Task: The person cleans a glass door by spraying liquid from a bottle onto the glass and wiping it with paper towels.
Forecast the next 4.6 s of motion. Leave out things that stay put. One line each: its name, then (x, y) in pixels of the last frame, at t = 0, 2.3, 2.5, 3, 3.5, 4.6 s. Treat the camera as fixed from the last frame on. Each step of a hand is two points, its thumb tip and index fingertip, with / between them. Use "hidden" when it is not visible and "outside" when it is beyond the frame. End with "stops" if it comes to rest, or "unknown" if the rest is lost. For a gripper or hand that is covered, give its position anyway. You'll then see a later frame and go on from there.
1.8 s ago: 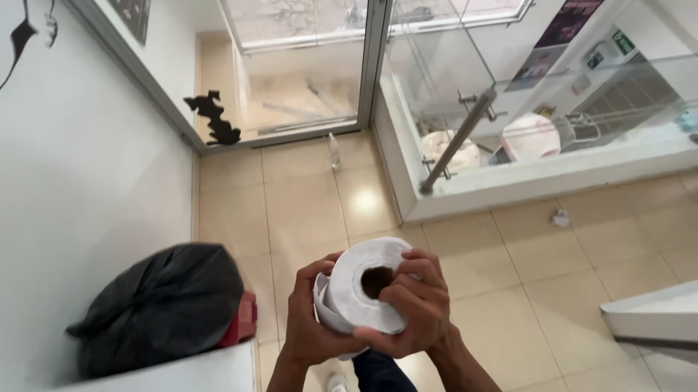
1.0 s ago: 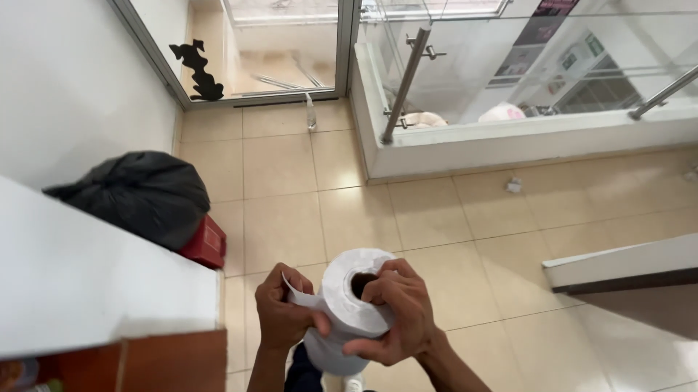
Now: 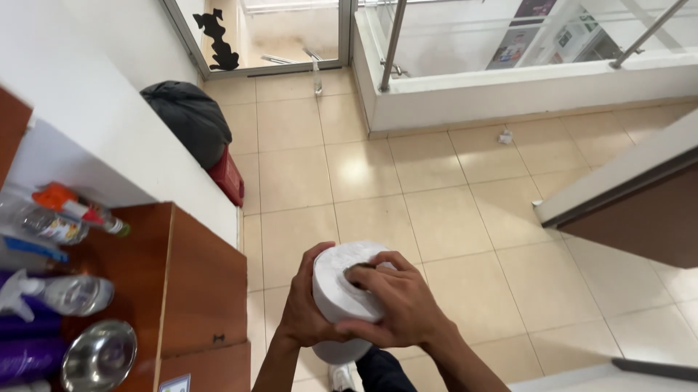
white paper towel roll: (349, 296) outside outside outside outside outside
left hand: (357, 331)/(331, 246) outside outside outside outside outside
right hand: (340, 331)/(352, 278) outside outside outside outside outside

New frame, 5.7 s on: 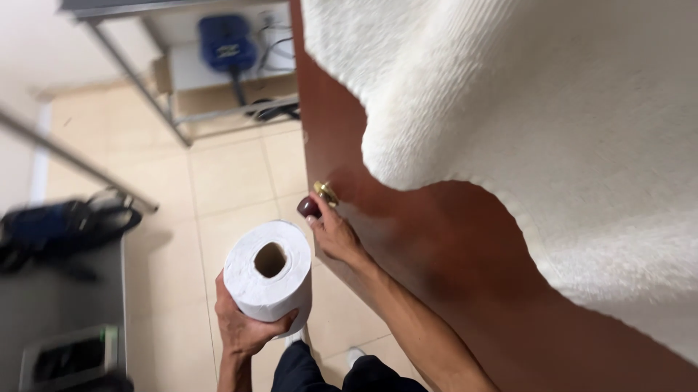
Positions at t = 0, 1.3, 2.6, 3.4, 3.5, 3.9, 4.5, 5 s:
white paper towel roll: (270, 277) (350, 232) (313, 326) outside outside outside outside outside
brown wooden door: (469, 229) (471, 123) (425, 153) outside outside outside hidden hidden
left hand: (291, 310)/(236, 261) (379, 255)/(313, 228) (355, 339)/(277, 340) outside outside outside outside outside
right hand: (309, 215)/(310, 190) (308, 169)/(319, 157) (292, 210)/(292, 192) outside outside outside outside outside

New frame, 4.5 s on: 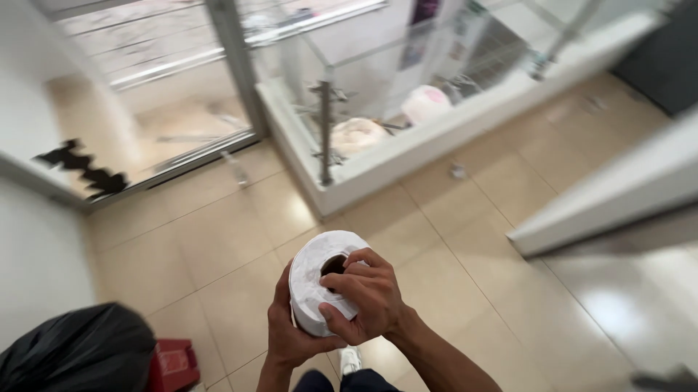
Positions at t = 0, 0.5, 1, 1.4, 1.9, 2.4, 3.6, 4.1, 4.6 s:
white paper towel roll: (327, 281) (219, 236) (175, 198) (163, 165) (176, 137) (198, 114) (153, 87) (144, 39) (172, 55)
left hand: (345, 339)/(293, 262) (267, 305)/(190, 251) (218, 239)/(137, 204) (203, 206)/(127, 175) (201, 172)/(157, 142) (228, 147)/(165, 118) (158, 123)/(145, 73) (154, 111)/(140, 71) (70, 56)/(118, 61)
right hand: (323, 304)/(323, 284) (218, 239)/(224, 236) (154, 188)/(167, 183) (142, 151)/(150, 148) (161, 123)/(175, 109) (172, 120)/(187, 101) (135, 111)/(159, 61) (156, 59)/(192, 7) (209, 56)/(235, 20)

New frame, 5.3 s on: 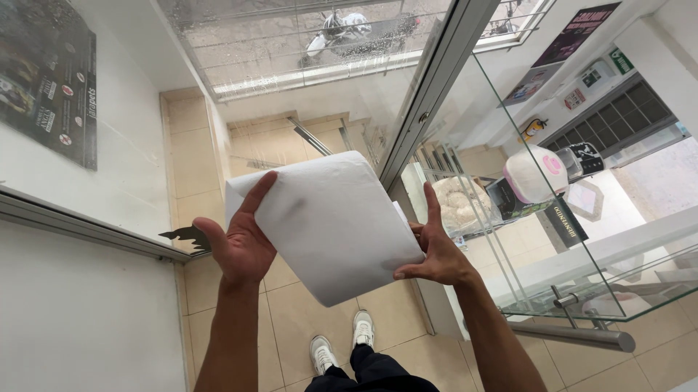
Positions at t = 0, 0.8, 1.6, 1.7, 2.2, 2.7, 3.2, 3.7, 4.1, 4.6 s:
white paper towel roll: (365, 253) (352, 272) (336, 278) (334, 278) (330, 277) (342, 275) (363, 245) (360, 241) (368, 249) (381, 259)
white paper towel sheet: (316, 223) (308, 230) (298, 237) (295, 236) (287, 238) (248, 231) (232, 226) (252, 224) (312, 226) (342, 241)
left hand: (189, 226)/(270, 171) (298, 223)/(267, 182) (282, 229)/(251, 195) (281, 228)/(250, 194) (275, 218)/(233, 208) (255, 217)/(215, 212) (226, 231)/(214, 218) (247, 236)/(238, 222) (296, 243)/(287, 228) (328, 258)/(322, 248)
right hand: (396, 279)/(430, 188) (379, 283)/(403, 201) (356, 289)/(375, 207) (358, 286)/(379, 208) (352, 288)/(373, 211) (361, 282)/(391, 207) (385, 248)/(428, 206) (379, 243)/(407, 209) (370, 257)/(367, 242) (364, 269)/(365, 258)

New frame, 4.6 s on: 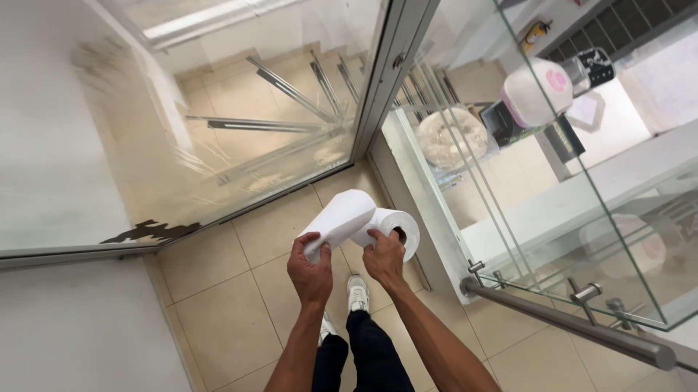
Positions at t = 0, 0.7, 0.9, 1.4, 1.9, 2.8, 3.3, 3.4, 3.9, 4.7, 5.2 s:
white paper towel roll: (390, 234) (380, 234) (375, 234) (370, 234) (365, 228) (365, 228) (365, 228) (365, 228) (365, 228) hidden hidden
white paper towel sheet: (340, 221) (347, 230) (346, 225) (340, 219) (345, 216) (340, 159) (327, 183) (319, 197) (181, 205) (7, 115) hidden
left hand: (326, 245)/(317, 234) (333, 246)/(326, 236) (332, 242)/(327, 234) (330, 236)/(325, 230) (338, 230)/(329, 227) (340, 206)/(319, 184) (281, 218)/(271, 182) (249, 224)/(245, 186) (89, 238)/(58, 229) (9, 321)/outside unknown
right hand: (370, 244)/(369, 230) (355, 255)/(361, 241) (351, 254)/(359, 244) (346, 259)/(359, 242) (348, 216)/(344, 210) (351, 175)/(331, 165) (325, 179)/(308, 162) (317, 184)/(302, 165) (247, 210)/(249, 194) (29, 142)/(60, 96) unknown

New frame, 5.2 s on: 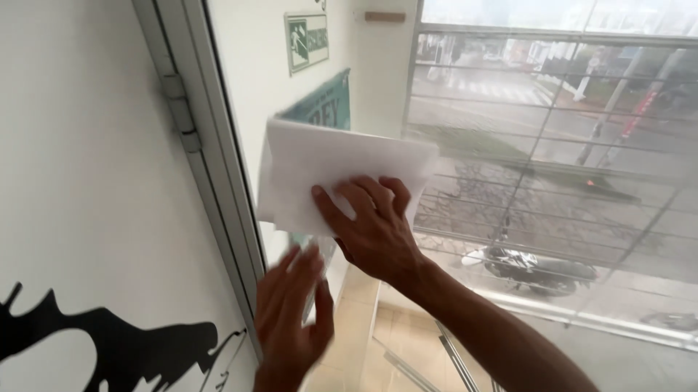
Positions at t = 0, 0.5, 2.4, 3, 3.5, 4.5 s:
white paper towel sheet: (340, 176) (357, 163) (444, 72) (449, 194) (509, 82) (609, 97)
left hand: (322, 277)/(322, 259) (328, 184)/(330, 177) (407, 82)/(422, 85) (434, 196)/(425, 190) (485, 69)/(464, 86) (538, 68)/(542, 104)
right hand: (336, 214)/(322, 191) (349, 188)/(336, 164) (476, 103)/(463, 107) (461, 209)/(463, 206) (557, 78)/(536, 86) (674, 90)/(683, 138)

